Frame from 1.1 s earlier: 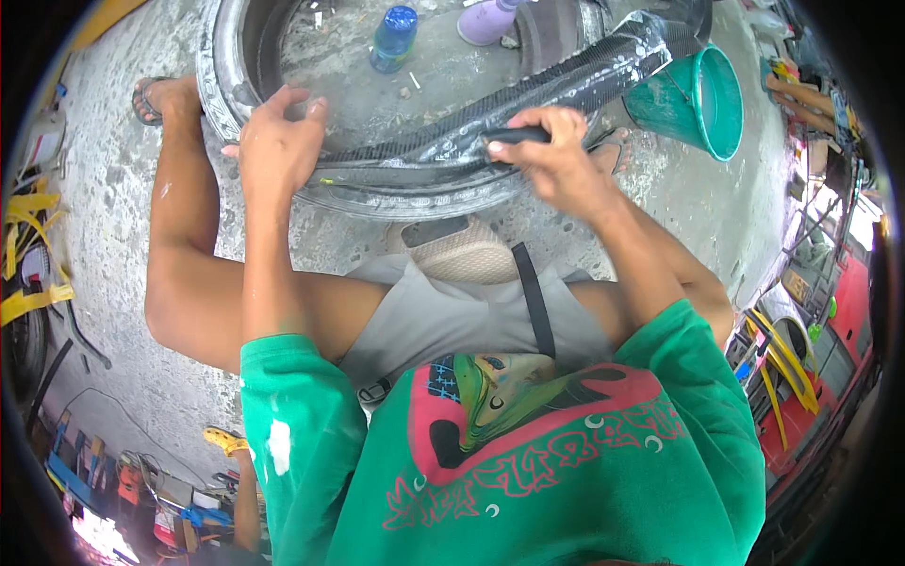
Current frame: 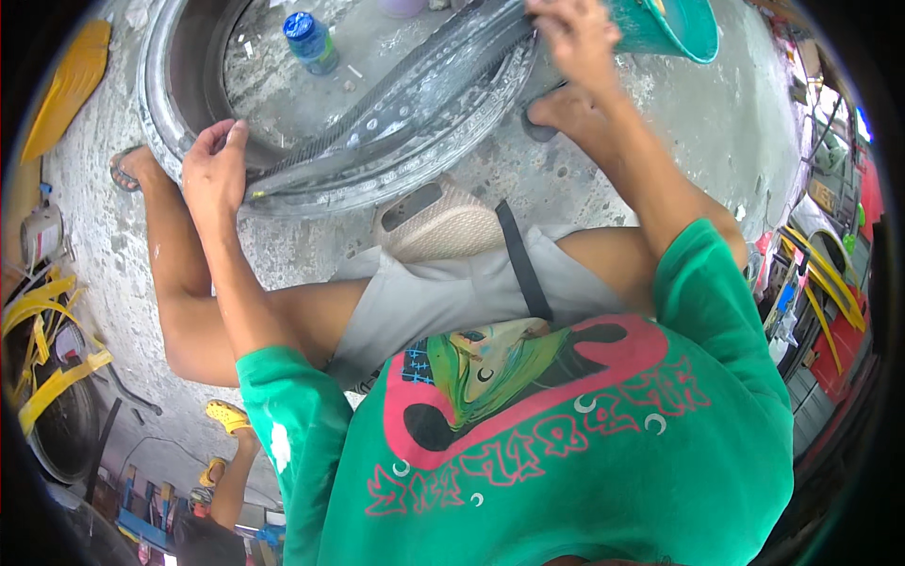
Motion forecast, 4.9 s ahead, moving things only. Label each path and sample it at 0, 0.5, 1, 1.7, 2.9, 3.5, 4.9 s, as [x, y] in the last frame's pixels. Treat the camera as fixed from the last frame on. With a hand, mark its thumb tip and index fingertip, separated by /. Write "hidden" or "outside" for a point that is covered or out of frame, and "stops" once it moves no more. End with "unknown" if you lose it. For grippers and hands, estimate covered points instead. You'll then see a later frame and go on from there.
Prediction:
small dark sandpaper block: hidden [483, 43] [448, 92] [464, 70] [450, 83] hidden hidden
right hand: [535, 42]/[517, 22] [487, 77]/[474, 68] [464, 110]/[452, 98] [481, 77]/[470, 67] [481, 72]/[484, 68] [525, 40]/[522, 39] [462, 78]/[455, 78]

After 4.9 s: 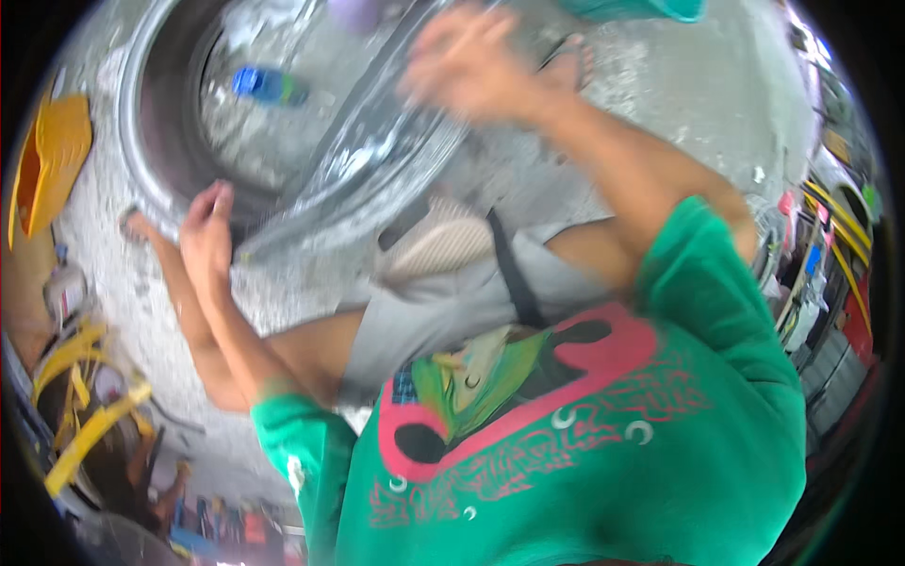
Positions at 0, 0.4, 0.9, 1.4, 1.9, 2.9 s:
left hand: [222, 192]/[216, 189] [217, 202]/[214, 198] [218, 212]/[206, 198] [223, 202]/[214, 192] [227, 202]/[220, 194] [232, 200]/[224, 193]
right hand: [411, 103]/[405, 104] outside outside outside outside outside

